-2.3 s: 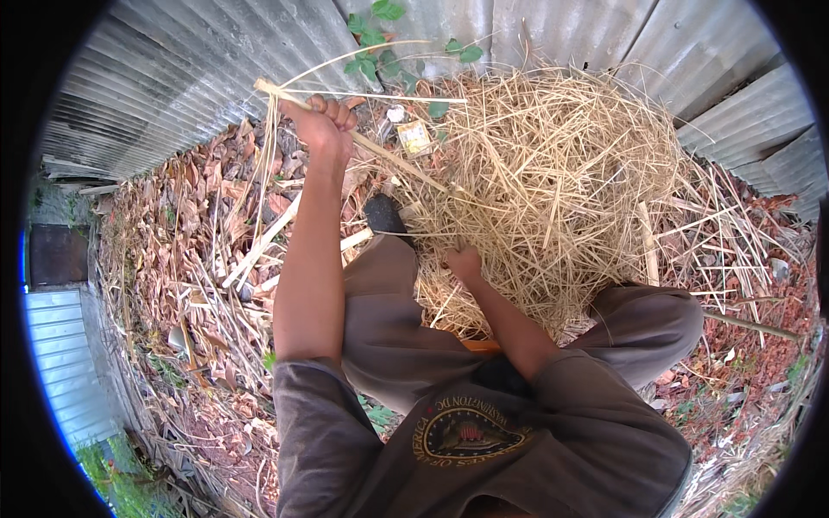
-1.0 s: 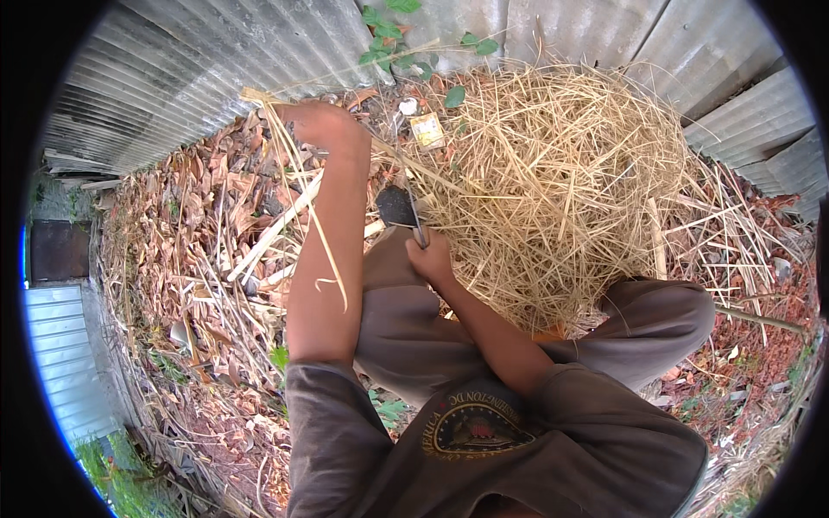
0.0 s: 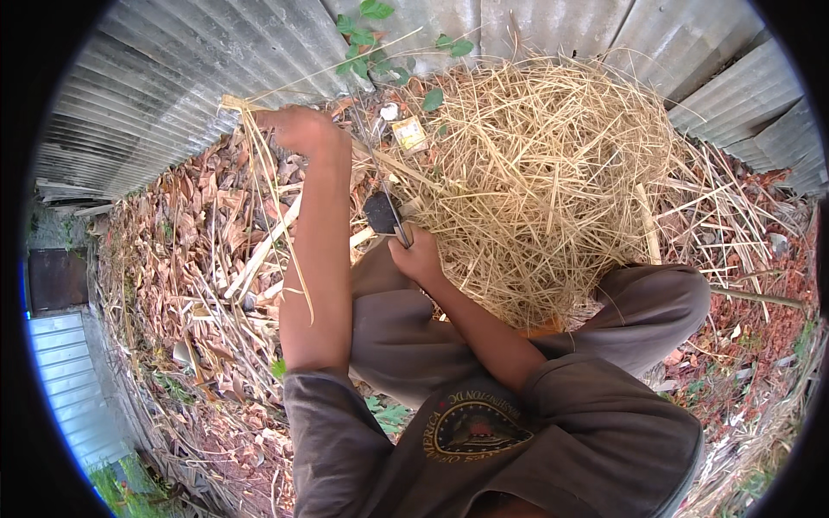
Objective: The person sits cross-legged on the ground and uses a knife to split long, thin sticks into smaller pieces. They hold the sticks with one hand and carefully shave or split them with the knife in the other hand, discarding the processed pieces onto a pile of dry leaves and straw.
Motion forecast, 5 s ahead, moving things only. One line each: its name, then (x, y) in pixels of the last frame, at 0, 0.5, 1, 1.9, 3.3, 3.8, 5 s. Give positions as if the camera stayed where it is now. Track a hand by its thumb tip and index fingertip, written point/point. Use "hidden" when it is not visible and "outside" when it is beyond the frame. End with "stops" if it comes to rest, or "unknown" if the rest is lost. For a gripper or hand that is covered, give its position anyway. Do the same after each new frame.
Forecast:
long pale bamboo strip: (365, 148) (368, 150) (329, 150) (349, 148) (350, 141) (287, 168) (332, 198)
machete with wooden handle: (389, 197) (434, 216) (448, 213) (432, 201) (448, 219) (437, 221) (632, 292)
left hand: (258, 114)/(299, 108) (252, 88)/(298, 84) (196, 108)/(253, 102) (253, 87)/(300, 103) (251, 73)/(296, 91) (171, 113)/(220, 120) (121, 338)/(146, 333)
right hand: (405, 237)/(411, 242) (427, 250)/(432, 255) (450, 255)/(454, 262) (437, 251)/(446, 261) (447, 252)/(453, 261) (452, 268)/(460, 271) (642, 339)/(645, 338)

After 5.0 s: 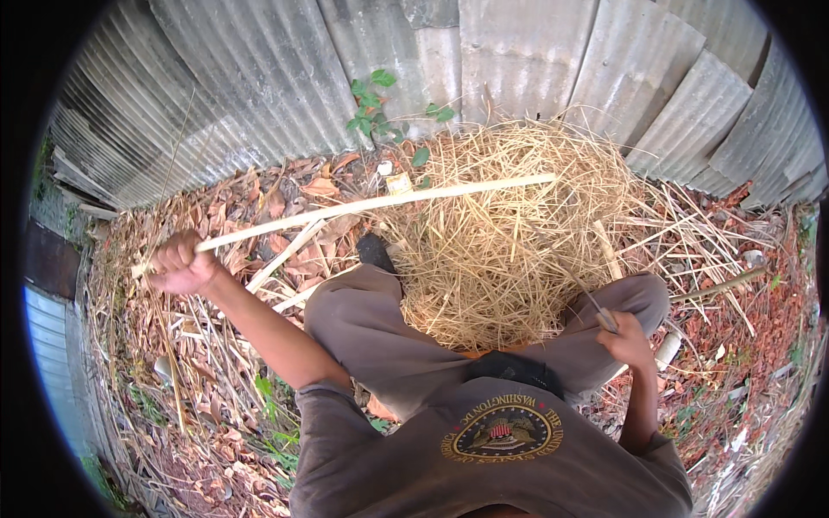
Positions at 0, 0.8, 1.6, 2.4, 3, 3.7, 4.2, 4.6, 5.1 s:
long pale bamboo strip: (343, 208) (433, 267) (518, 238) (553, 204) (516, 135) (387, 147) (390, 171) (364, 181) (366, 171)
machete with wooden handle: (587, 293) hidden (686, 268) (688, 169) (606, 50) (497, 176) (449, 268) (443, 234) (447, 241)
left hand: (141, 275)/(170, 273) (184, 297)/(209, 294) (255, 283)/(299, 279) (369, 285)/(391, 276) (392, 287)/(375, 272) (398, 137)/(400, 139) (365, 123)/(382, 138) (332, 141)/(353, 154) (343, 136)/(362, 157)
right hand: (603, 333)/(607, 334) (593, 426)/(595, 430) (636, 326)/(633, 328) (625, 163)/(637, 182) (520, 98)/(542, 108) (485, 217)/(497, 228) (452, 296)/(460, 301) (454, 267)/(465, 276) (461, 276)/(467, 283)

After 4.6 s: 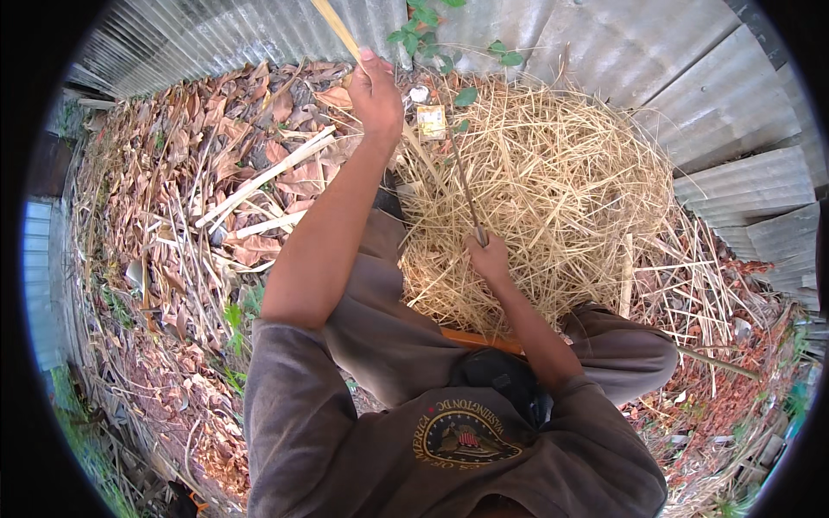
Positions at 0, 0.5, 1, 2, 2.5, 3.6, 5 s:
long pale bamboo strip: (395, 114) (401, 102) (417, 123) (387, 137) (381, 124) (413, 100) (416, 112)
machete with wooden handle: (468, 194) (470, 204) (463, 235) (471, 242) (479, 200) (510, 193) (498, 201)
left hand: (364, 52)/(388, 75) (382, 49)/(400, 82) (393, 45)/(409, 78) (327, 74)/(359, 102) (317, 65)/(348, 92) (375, 36)/(397, 45) (391, 45)/(404, 80)
right hand: (469, 236)/(478, 249) (474, 247)/(480, 258) (466, 278)/(471, 287) (476, 273)/(480, 283) (478, 249)/(483, 260) (495, 255)/(502, 264) (494, 263)/(499, 269)

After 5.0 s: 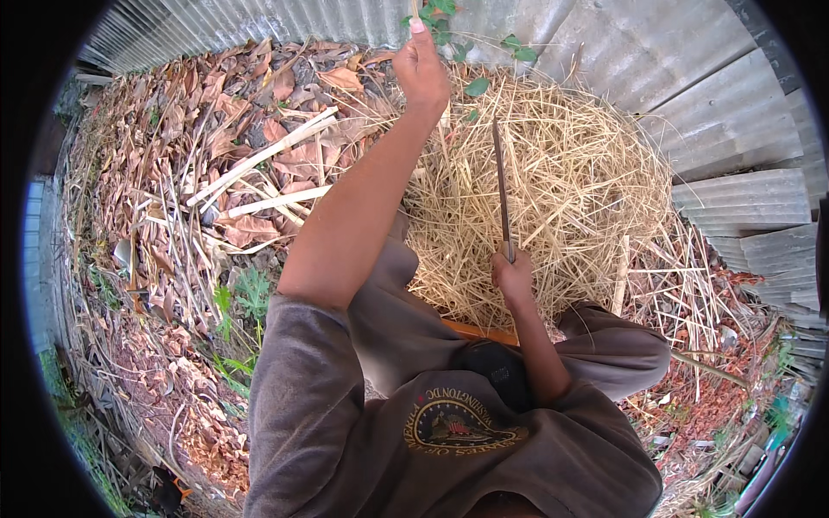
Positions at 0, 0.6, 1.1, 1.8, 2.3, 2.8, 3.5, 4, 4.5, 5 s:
long pale bamboo strip: (433, 97) (408, 107) (409, 89) (433, 97) (417, 86) (420, 72) (428, 89) (392, 92) (391, 93) (411, 96)
machete with wooden handle: (503, 194) (462, 236) (494, 175) (461, 216) (506, 143) (474, 213) (513, 209) (486, 182) (450, 196) (452, 213)
left hand: (415, 27)/(423, 64) (379, 37)/(397, 71) (379, 8)/(400, 45) (427, 19)/(439, 50) (403, 22)/(426, 51) outside/(411, 36) (409, 19)/(426, 55) (368, 23)/(390, 61) (358, 28)/(383, 61) (365, 16)/(393, 56)
right hand: (495, 256)/(500, 262) (469, 282)/(474, 289) (486, 230)/(494, 240) (462, 246)/(464, 254) (475, 223)/(480, 232) (478, 257)/(483, 260) (507, 266)/(510, 275) (482, 228)/(484, 241) (454, 233)/(460, 243) (449, 248)/(453, 256)

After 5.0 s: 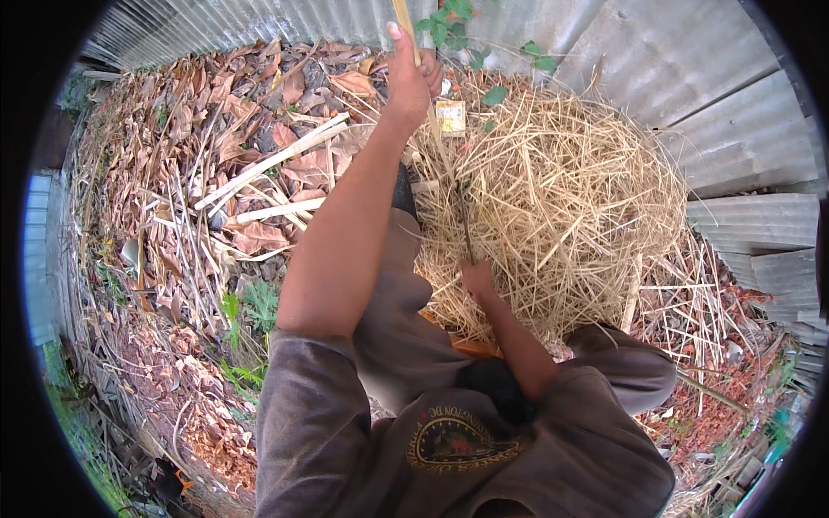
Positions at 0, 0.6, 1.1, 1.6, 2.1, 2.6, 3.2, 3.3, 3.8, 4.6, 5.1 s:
long pale bamboo strip: (430, 114) (418, 102) (383, 118) (377, 115) (363, 113) (377, 109) (381, 109) (382, 109) (382, 111) (377, 111) (373, 117)
machete with wooden handle: (466, 227) (484, 200) (472, 202) (458, 202) (453, 206) (455, 206) (453, 209) (453, 208) (449, 211) (447, 201) (435, 224)
left hand: (381, 24)/(412, 69) (417, 27)/(415, 73) (323, 28)/(370, 70) (321, 41)/(366, 79) (293, 40)/(353, 74) (320, 37)/(371, 82) (333, 32)/(378, 80) (335, 32)/(379, 81) (336, 35)/(379, 83) (319, 32)/(367, 74) (308, 39)/(354, 72)
right hand: (463, 262)/(466, 271) (481, 256)/(483, 263) (471, 259)/(476, 268) (463, 260)/(467, 267) (456, 260)/(462, 268) (459, 262)/(465, 268) (458, 262)/(462, 272) (458, 262)/(461, 272) (453, 263)/(459, 271) (442, 254)/(447, 262) (439, 262)/(446, 269)

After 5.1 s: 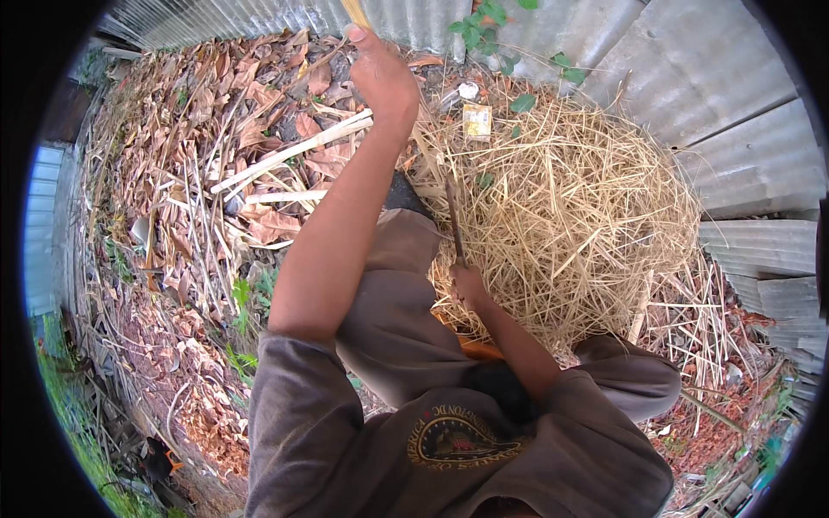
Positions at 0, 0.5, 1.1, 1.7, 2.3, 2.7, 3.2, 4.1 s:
long pale bamboo strip: (409, 117) (384, 109) (366, 108) (384, 112) (394, 123) (382, 112) (356, 120) (608, 245)
machete with wooden handle: (455, 227) (455, 228) (472, 204) (466, 201) (456, 225) (454, 235) (591, 243) (568, 414)
left hand: (350, 32)/(392, 70) (308, 46)/(351, 73) (294, 43)/(335, 69) (335, 36)/(364, 64) (353, 42)/(379, 66) (340, 39)/(367, 64) (145, 153)/(254, 132) (313, 76)/(466, 191)
right hand: (456, 264)/(463, 272) (454, 264)/(460, 271) (470, 255)/(476, 262) (467, 254)/(472, 262) (459, 263)/(463, 272) (462, 275)/(466, 284) (563, 320)/(564, 329) (545, 431)/(547, 435)

